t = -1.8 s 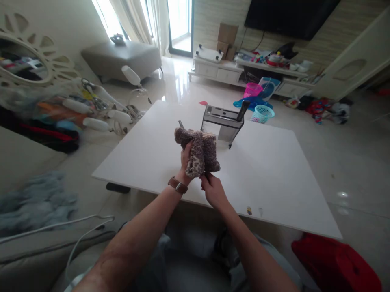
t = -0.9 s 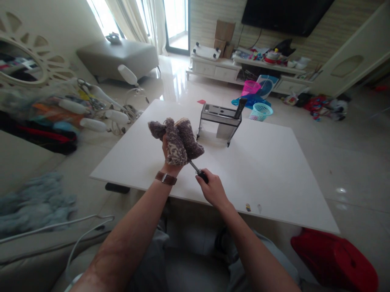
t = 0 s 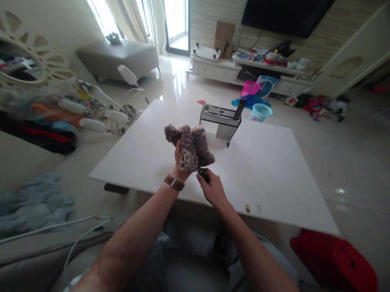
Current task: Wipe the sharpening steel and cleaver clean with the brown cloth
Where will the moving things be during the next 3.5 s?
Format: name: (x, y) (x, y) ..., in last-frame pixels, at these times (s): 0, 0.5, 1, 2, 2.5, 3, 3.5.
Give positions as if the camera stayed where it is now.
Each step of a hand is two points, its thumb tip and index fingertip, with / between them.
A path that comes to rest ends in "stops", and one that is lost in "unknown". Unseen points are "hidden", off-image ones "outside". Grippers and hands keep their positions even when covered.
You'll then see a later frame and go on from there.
brown fluffy cloth: (191, 146) (192, 147) (192, 148) (190, 146) (176, 141) (180, 142) (185, 144)
left hand: (181, 136)/(192, 131) (184, 137)/(193, 133) (183, 137)/(193, 131) (178, 135)/(188, 130) (165, 129)/(179, 125) (168, 129)/(181, 125) (176, 133)/(187, 128)

